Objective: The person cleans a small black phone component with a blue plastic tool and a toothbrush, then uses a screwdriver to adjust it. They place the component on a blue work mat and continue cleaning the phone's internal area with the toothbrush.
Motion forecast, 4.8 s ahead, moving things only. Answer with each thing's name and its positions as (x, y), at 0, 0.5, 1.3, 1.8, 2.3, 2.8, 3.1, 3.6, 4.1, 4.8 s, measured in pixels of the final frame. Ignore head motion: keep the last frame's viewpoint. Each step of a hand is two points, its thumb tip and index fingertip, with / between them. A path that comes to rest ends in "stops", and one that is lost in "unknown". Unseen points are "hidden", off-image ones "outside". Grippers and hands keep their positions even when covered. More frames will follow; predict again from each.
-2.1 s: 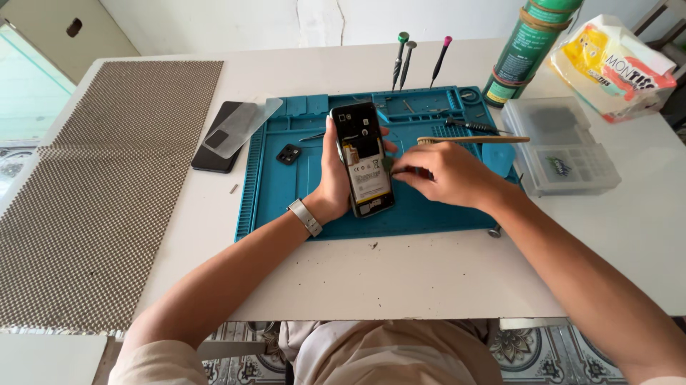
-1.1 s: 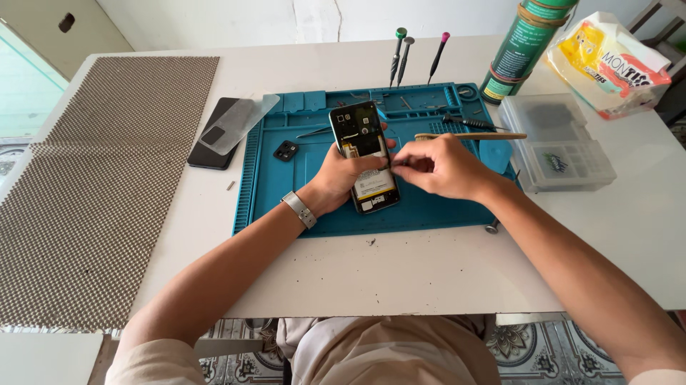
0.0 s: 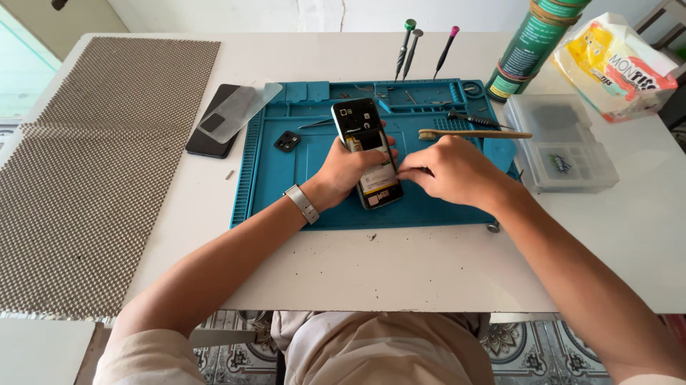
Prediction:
opened smartphone with exposed battery: (367, 154) (366, 154) (367, 154) (377, 157) (388, 163) (387, 163) (382, 160) stops
small thin gray pry pick: (399, 174) (396, 167) (400, 147) (410, 122) (408, 129) (407, 132) (405, 135) (404, 137) (405, 146) (402, 143)
left hand: (385, 159)/(384, 128) (384, 159)/(385, 127) (387, 160)/(389, 125) (362, 136)/(400, 128) (367, 156)/(410, 147) (366, 160)/(405, 152) (361, 149)/(398, 136) (358, 138)/(397, 133) (356, 135)/(397, 134) (356, 140)/(397, 140)
right hand: (404, 176)/(401, 172) (406, 177)/(400, 173) (403, 152)/(408, 149) (414, 130)/(417, 121) (411, 135)/(416, 138) (410, 138)/(419, 159) (405, 142)/(418, 163) (404, 144)/(419, 166) (400, 149)/(416, 170) (401, 146)/(412, 170)

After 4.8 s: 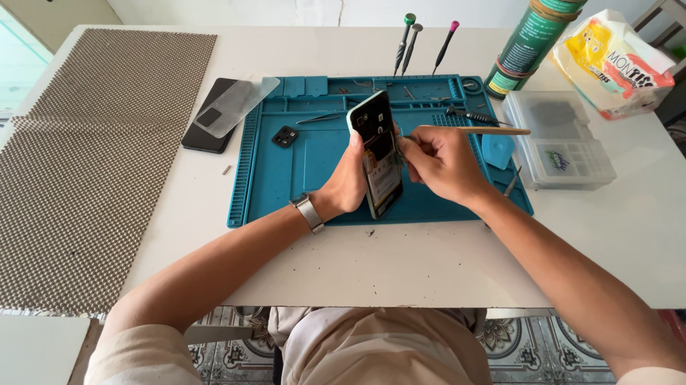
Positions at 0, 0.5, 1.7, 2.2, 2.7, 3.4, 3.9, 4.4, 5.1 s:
opened smartphone with exposed battery: (377, 154) (381, 158) (384, 162) (378, 170) (348, 180) stops
small thin gray pry pick: (401, 137) (404, 135) (433, 121) (408, 126) (406, 137) (389, 144) (391, 147) (393, 159) (388, 158)
left hand: (355, 134)/(396, 134) (361, 148)/(406, 153) (348, 108)/(419, 141) (377, 116)/(401, 159) (376, 187)/(364, 150) (362, 201)/(370, 147) (363, 199)/(367, 152) stops
right hand: (400, 141)/(411, 164) (405, 131)/(412, 157) (431, 115)/(432, 132) (413, 122)/(398, 124) (403, 143)/(407, 140) (393, 148)/(389, 144) (397, 153)/(389, 147) (411, 162)/(390, 157) (414, 158)/(388, 159)

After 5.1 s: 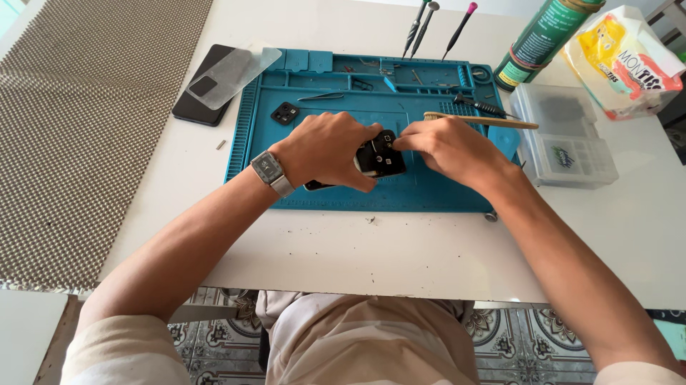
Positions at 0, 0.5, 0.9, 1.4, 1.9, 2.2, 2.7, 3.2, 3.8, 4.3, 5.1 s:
opened smartphone with exposed battery: (356, 160) (359, 163) (363, 166) (361, 164) (362, 166) (361, 166) (362, 167) (362, 167) (362, 168) (362, 170) (366, 150)
small thin gray pry pick: (396, 144) (401, 134) (398, 131) (401, 143) (400, 139) (398, 133) (400, 136) (402, 144) (402, 143) (404, 154) (405, 157)
left hand: (365, 186)/(374, 136) (370, 190)/(370, 139) (368, 187)/(358, 146) (366, 186)/(355, 147) (368, 186)/(358, 149) (369, 188)/(360, 146) (368, 187)/(361, 144) (367, 188)/(362, 145) (370, 189)/(361, 147) (371, 192)/(367, 140) (375, 181)/(377, 125)
right hand: (422, 147)/(395, 145) (403, 143)/(405, 140) (397, 135)/(410, 144) (403, 145)/(415, 153) (403, 144)/(412, 154) (397, 134)/(416, 148) (400, 136)/(417, 149) (403, 147)/(415, 159) (401, 144)/(411, 160) (407, 157)/(416, 173) (410, 161)/(409, 157)

